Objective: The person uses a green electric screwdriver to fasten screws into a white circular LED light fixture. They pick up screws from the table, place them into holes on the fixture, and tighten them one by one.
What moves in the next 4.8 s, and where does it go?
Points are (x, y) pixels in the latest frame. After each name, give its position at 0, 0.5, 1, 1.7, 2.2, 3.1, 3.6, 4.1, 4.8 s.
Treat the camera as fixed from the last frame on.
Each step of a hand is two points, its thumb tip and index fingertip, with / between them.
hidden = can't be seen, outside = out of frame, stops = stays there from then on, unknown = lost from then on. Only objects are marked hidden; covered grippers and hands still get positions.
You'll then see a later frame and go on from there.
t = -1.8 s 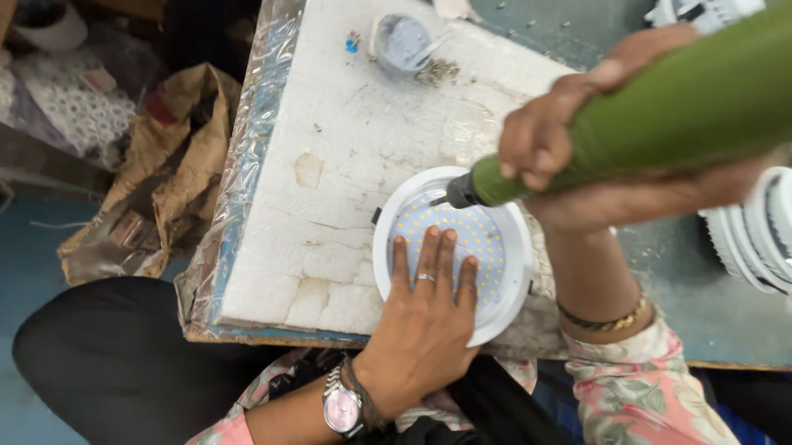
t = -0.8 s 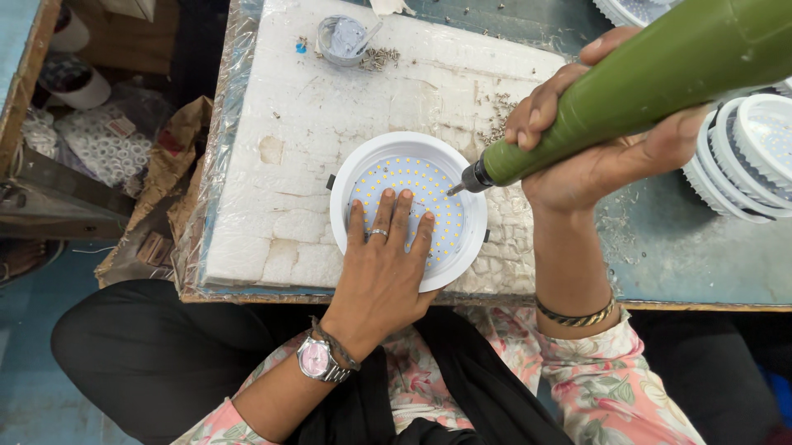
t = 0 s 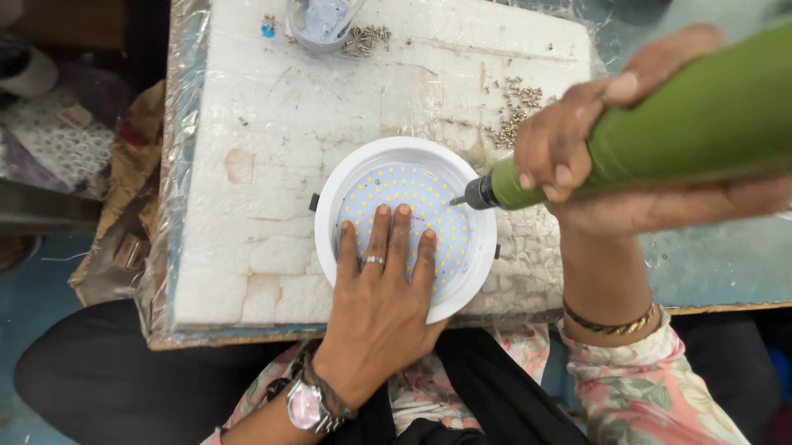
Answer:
green electric screwdriver: (656, 130) (624, 119) (470, 194) (464, 226) (556, 141) (765, 330) (790, 323) outside outside
white round LED fixture: (406, 230) (406, 230) (403, 219) (397, 221) (403, 219) (640, 168) (664, 178) (705, 168) (705, 168)
white round LED fixture: hidden hidden hidden hidden hidden hidden hidden outside (625, 15)
stack of white LED fixtures: hidden hidden hidden hidden hidden (746, 14) (746, 14) (746, 14) (638, 81)
left hand: (447, 303)/(424, 234) (428, 324)/(398, 250) (343, 299)/(323, 238) (340, 301)/(319, 231) (359, 282)/(327, 219) (633, 220)/(645, 141) (639, 230)/(665, 210) (597, 61)/(621, 21) (545, 102)/(573, 75)
right hand: outside/(634, 98) outside/(645, 71) (650, 266)/(467, 149) (635, 323)/(449, 219) (751, 163)/(530, 110) outside/(678, 271) outside/(698, 269) outside/(717, 224) outside/(737, 176)

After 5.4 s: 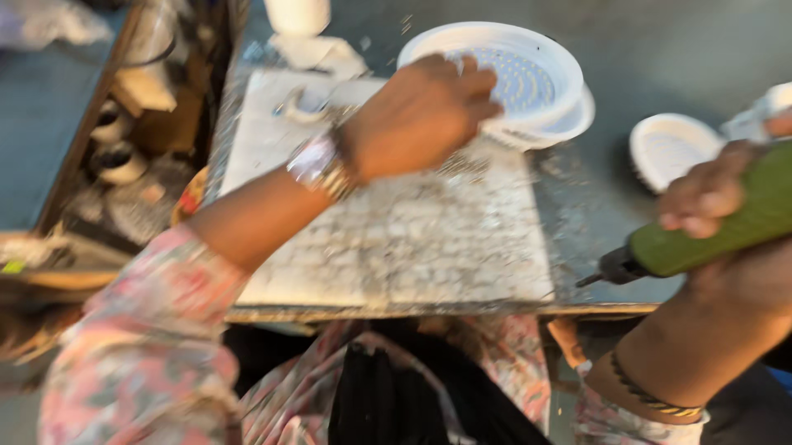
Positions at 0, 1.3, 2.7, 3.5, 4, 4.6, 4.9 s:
green electric screwdriver: (718, 222) (560, 183) (539, 131) (519, 134) (523, 135) stops
white round LED fixture: (493, 74) (392, 237) (410, 248) (401, 246) stops
stack of white LED fixtures: (532, 117) (515, 106) stops
left hand: (458, 137)/(472, 122) (431, 354)/(416, 265) (453, 342)/(438, 268) (450, 353)/(430, 270) (434, 354)/(429, 273) (421, 343)/(425, 278) (414, 339)/(421, 281)
right hand: outside/(705, 180) (648, 157)/(570, 147) (613, 111)/(543, 133) (585, 99)/(528, 122) (589, 105)/(532, 125) stops

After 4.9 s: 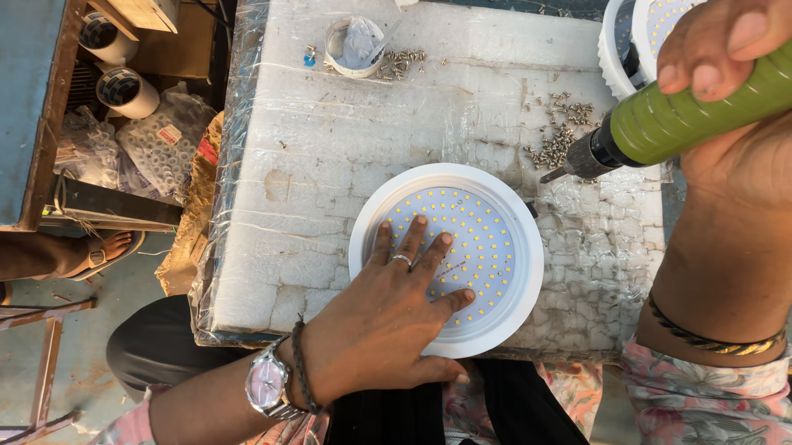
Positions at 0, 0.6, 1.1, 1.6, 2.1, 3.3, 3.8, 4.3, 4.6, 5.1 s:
green electric screwdriver: (687, 114) (692, 113) (702, 115) (709, 115) (721, 119) (720, 122) (782, 95) outside outside outside
white round LED fixture: (447, 260) (443, 264) (444, 266) (448, 268) (448, 275) (448, 271) (440, 291) stops
left hand: (457, 381)/(464, 297) (460, 396)/(460, 303) (460, 393)/(463, 304) (461, 394)/(464, 306) (458, 397)/(462, 310) (445, 391)/(463, 300) (448, 395)/(461, 303) (496, 139)/(519, 132) (524, 113)/(551, 111) (519, 96)/(559, 90)
right hand: outside/(693, 95) outside/(695, 94) outside/(701, 93) outside/(721, 93) outside/(725, 88) outside/(735, 89) outside/(782, 57) outside outside unknown

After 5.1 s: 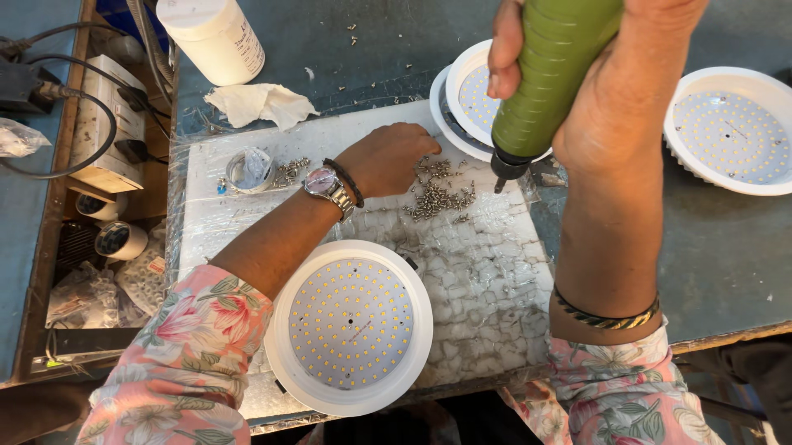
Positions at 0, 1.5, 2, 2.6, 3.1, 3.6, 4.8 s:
green electric screwdriver: (547, 68) (523, 87) (512, 88) (515, 115) (491, 147) (493, 150) (408, 170)
left hand: (402, 166)/(434, 155) (396, 172)/(425, 162) (407, 192)/(421, 182) (386, 229)/(388, 224) (350, 279)/(343, 277) (332, 284)/(322, 290) (337, 278)/(322, 272)
right hand: (660, 12)/(545, 29) (616, 17)/(511, 44) (600, 27)/(501, 43) (604, 27)/(520, 60) (566, 83)/(492, 106) (576, 85)/(492, 106) (509, 158)/(398, 134)

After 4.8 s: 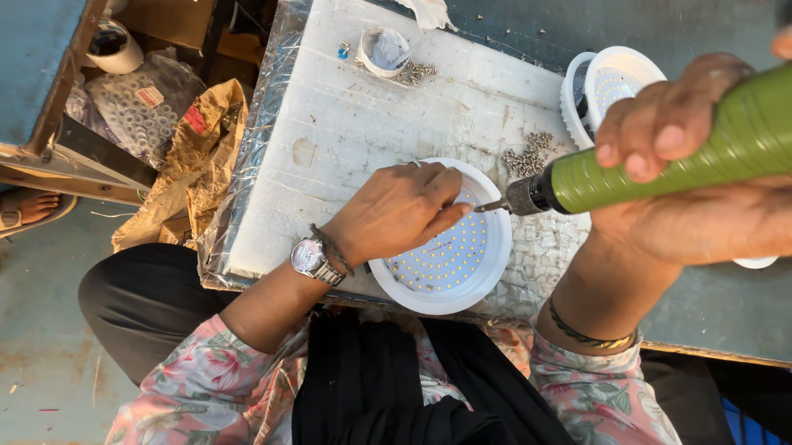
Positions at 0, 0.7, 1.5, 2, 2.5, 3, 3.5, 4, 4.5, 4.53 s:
green electric screwdriver: (681, 151) (659, 158) (617, 95) (600, 87) (623, 185) (633, 189) (626, 184) (661, 228) (658, 256) (658, 256)
small silver screw: (474, 209) (457, 208) (445, 186) (446, 189) (457, 205) stops
left hand: (464, 208)/(443, 195) (465, 222)/(450, 206) (455, 217)/(448, 185) (455, 220)/(450, 186) (393, 259)/(389, 262) (392, 259)/(391, 259) (418, 268)/(408, 271) (465, 276)/(458, 267) (475, 288)/(461, 275) (474, 287)/(460, 274)
right hand: outside/(718, 114) outside/(686, 113) (691, 137)/(577, 70) (673, 119)/(564, 66) outside/(654, 138) (787, 199)/(653, 153) (790, 224)/(640, 178) outside/(688, 192) outside/(693, 218) outside/(694, 217)

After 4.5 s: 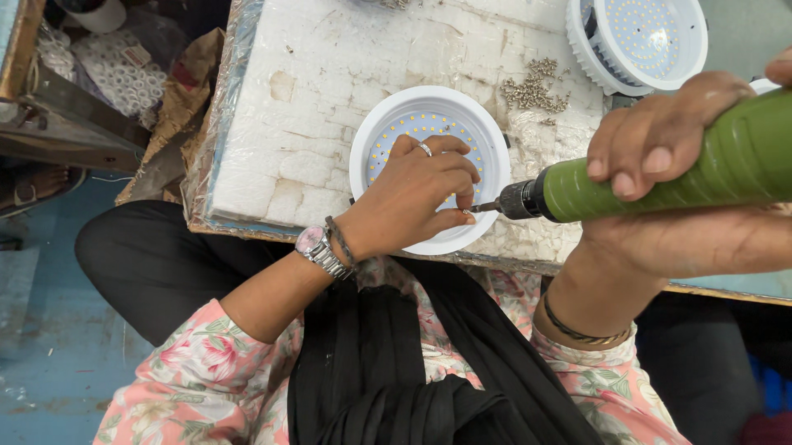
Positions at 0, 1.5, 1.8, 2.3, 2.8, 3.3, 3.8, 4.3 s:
green electric screwdriver: (668, 173) (671, 221) (659, 167) (650, 144) (662, 126) (621, 84) (573, 78) (556, 72)
small silver screw: (470, 210) (469, 199) (474, 192) stops
small silver screw: hidden hidden hidden hidden hidden (402, 175) (400, 167) (383, 162)
left hand: (471, 225)/(456, 212) (460, 219)/(463, 187) (467, 211)/(465, 185) (426, 218)/(414, 216) (443, 228)/(441, 217) (399, 180)/(385, 174) (407, 184)/(387, 176) (400, 177)/(388, 165)
right hand: outside/(712, 123) (761, 306)/(667, 163) outside/(680, 119) outside/(689, 99) outside/(691, 99) outside/(652, 34) outside/(596, 2) (729, 81)/(556, 10)

